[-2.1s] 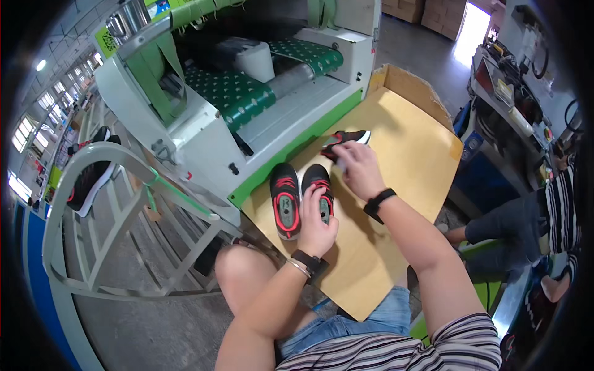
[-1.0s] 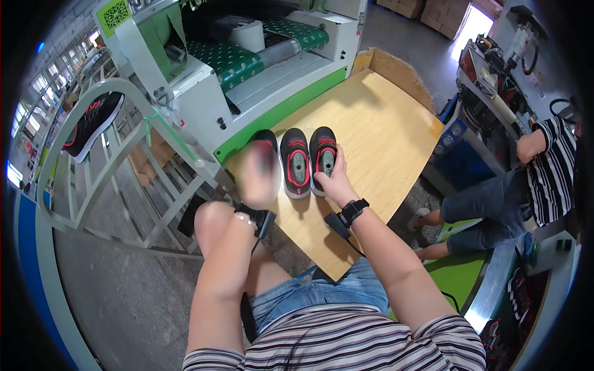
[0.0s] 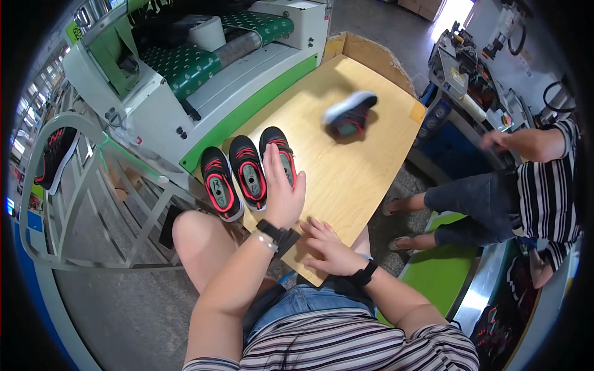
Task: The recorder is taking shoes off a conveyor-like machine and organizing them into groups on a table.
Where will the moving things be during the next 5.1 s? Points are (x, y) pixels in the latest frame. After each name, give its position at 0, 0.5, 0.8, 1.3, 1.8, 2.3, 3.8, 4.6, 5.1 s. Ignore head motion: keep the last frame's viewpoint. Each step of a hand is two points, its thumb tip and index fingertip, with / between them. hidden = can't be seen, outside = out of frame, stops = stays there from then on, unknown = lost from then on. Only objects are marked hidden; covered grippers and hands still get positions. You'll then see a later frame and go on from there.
black sneaker with red laces: (349, 115) (349, 115) (288, 102) (306, 137) (314, 161) (314, 161) (301, 147) (179, 41) (179, 41)
black sneaker with red laces: hidden hidden hidden hidden hidden (408, 82) (382, 161) (280, 11) (233, 9)
left hand: (295, 175)/(270, 146) (296, 174)/(274, 148) (297, 178)/(276, 150) (298, 173)/(276, 146) (309, 209)/(293, 178) (333, 176)/(308, 142) (285, 132)/(278, 114) (288, 169)/(260, 133) (305, 184)/(274, 143)
right hand: (306, 259)/(300, 238) (302, 145)/(304, 124) (263, 105)/(271, 96) (320, 142)/(317, 141) (334, 224)/(337, 199) (334, 225)/(337, 199) (379, 173)/(397, 161) (308, 29)/(323, 9) (304, 151)/(302, 127)

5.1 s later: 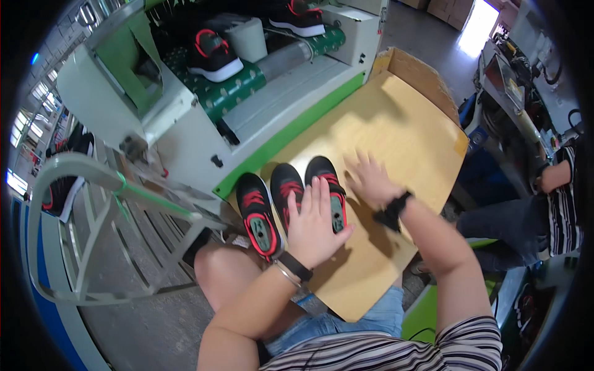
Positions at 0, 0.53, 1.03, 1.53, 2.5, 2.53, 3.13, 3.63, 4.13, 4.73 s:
black sneaker with red laces: (326, 192) (326, 192) (326, 192) (326, 192) (331, 188) (338, 188) (215, 53) (207, 62) stops
black sneaker with red laces: hidden hidden (406, 129) (406, 129) (369, 177) (372, 171) (293, 15) stops
left hand: (350, 225)/(320, 179) (342, 217)/(317, 180) (342, 218)/(318, 180) (343, 221)/(320, 183) (341, 194)/(313, 169) (335, 186)/(307, 165) (241, 52)/(193, 58) (307, 224)/(278, 196) (306, 221)/(278, 195) (306, 227)/(281, 200)

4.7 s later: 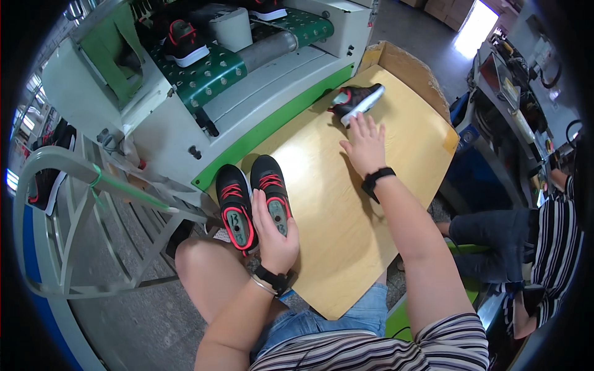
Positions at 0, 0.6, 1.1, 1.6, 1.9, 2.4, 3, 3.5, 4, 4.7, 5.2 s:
black sneaker with red laces: (236, 207) (236, 207) (236, 207) (236, 207) (236, 207) (237, 206) (235, 204) (236, 202) (237, 199) (237, 192) (236, 200)
black sneaker with red laces: (271, 193) (269, 197) (188, 41) (201, 37) (187, 42) (157, 52) stops
black sneaker with red laces: (357, 102) (351, 147) (352, 196) (291, 9) (250, 8) stops
black sneaker with red laces: hidden hidden hidden hidden hidden (289, 156) (289, 156) (311, 133) (262, 217) (277, 200) (277, 200)
left hand: (287, 220)/(260, 192) (288, 216)/(257, 185) (228, 49)/(160, 38) (219, 38)/(175, 37) (219, 35)/(166, 42) (253, 217)/(225, 189) (251, 219)/(222, 195) (254, 219)/(226, 194) (255, 212)/(224, 190) (259, 208)/(226, 186) (251, 213)/(217, 191)
right hand: (343, 141)/(353, 116) (355, 159)/(366, 129) (358, 208)/(378, 181) (301, 24)/outside (289, 232)/(280, 196) (323, 289)/(312, 257) (289, 196)/(290, 171) (312, 137)/(330, 119) (298, 276)/(289, 236) (309, 279)/(305, 250) (302, 283)/(297, 253)

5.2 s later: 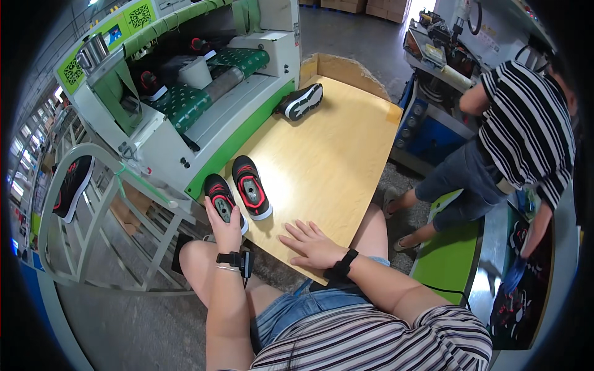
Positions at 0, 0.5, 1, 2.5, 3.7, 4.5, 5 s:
black sneaker with red laces: (251, 187) (248, 178) stops
black sneaker with red laces: (301, 102) (301, 102) (310, 103) (274, 178) (275, 162) stops
black sneaker with red laces: hidden hidden hidden hidden (323, 118) (321, 159) (306, 172)
left hand: (235, 208)/(206, 197) (269, 198)/(239, 174) (270, 204)/(248, 181) (69, 273)/(82, 253) (275, 210)/(267, 183) (274, 213)/(271, 187) (275, 214)/(270, 188)
right hand: (292, 261)/(281, 236) (288, 162)/(285, 135) (308, 124)/(320, 109) (289, 193)/(283, 164) (301, 155)/(304, 137) (322, 177)/(335, 149) (309, 190)/(320, 163)

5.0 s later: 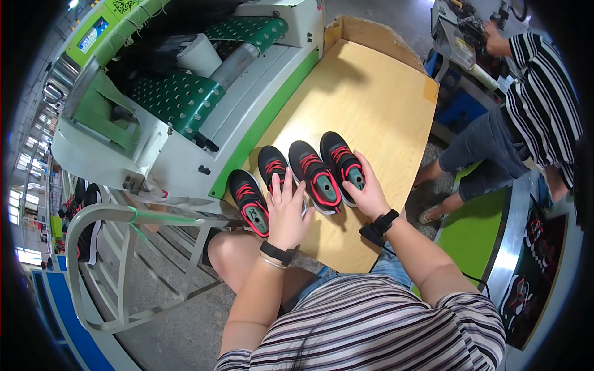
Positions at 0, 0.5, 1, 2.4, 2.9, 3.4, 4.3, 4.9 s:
black sneaker with red laces: (343, 165) (342, 165) (342, 165) (345, 168) (343, 164) (339, 156) (166, 80) (166, 80)
black sneaker with red laces: hidden (461, 42) (461, 42) (357, 105) (404, 127) (373, 138) (216, 18) (216, 18)
black sneaker with red laces: hidden hidden hidden hidden hidden hidden (291, 121) (369, 139)
left hand: (309, 210)/(303, 184) (311, 210)/(303, 183) (310, 211)/(302, 184) (307, 211)/(301, 182) (367, 185)/(334, 156) (340, 153)/(316, 129) (253, 108)/(208, 96) (351, 195)/(306, 166)
right hand: (345, 183)/(356, 152) (347, 183)/(357, 152) (346, 183)/(356, 153) (387, 110)/(381, 95) (379, 134)/(391, 112) (377, 145)/(387, 124) (293, 124)/(293, 102) (396, 107)/(398, 90)

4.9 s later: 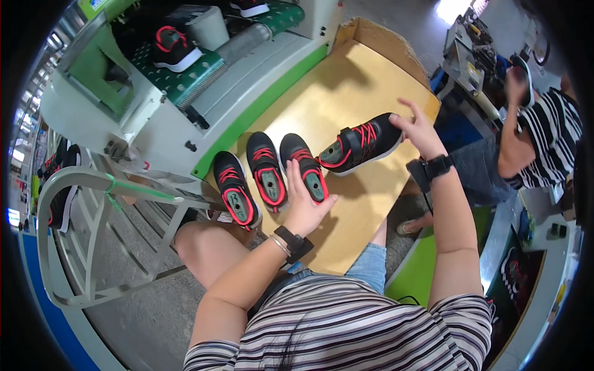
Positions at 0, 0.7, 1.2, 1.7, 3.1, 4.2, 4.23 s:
black sneaker with red laces: (265, 171) (265, 171) (265, 171) (265, 171) (266, 171) (250, 161) (243, 149)
black sneaker with red laces: (303, 169) (309, 185) (195, 83) (191, 67) (155, 55) stops
black sneaker with red laces: (362, 145) (366, 141) (344, 173) (330, 169) (239, 4) stops
black sneaker with red laces: hidden hidden (495, 90) (495, 90) (343, 141) (311, 186) (309, 187)
left hand: (335, 197)/(294, 161) (307, 193)/(292, 162) (207, 73)/(167, 59) (192, 53)/(165, 61) (285, 191)/(251, 156) (243, 161)/(227, 132) (237, 151)/(216, 121)
right hand: (394, 119)/(399, 103) (338, 163)/(369, 138) (345, 198)/(361, 165) (349, 186)/(362, 154) (334, 142)/(347, 122) (313, 210)/(324, 181) (312, 210)/(323, 181)

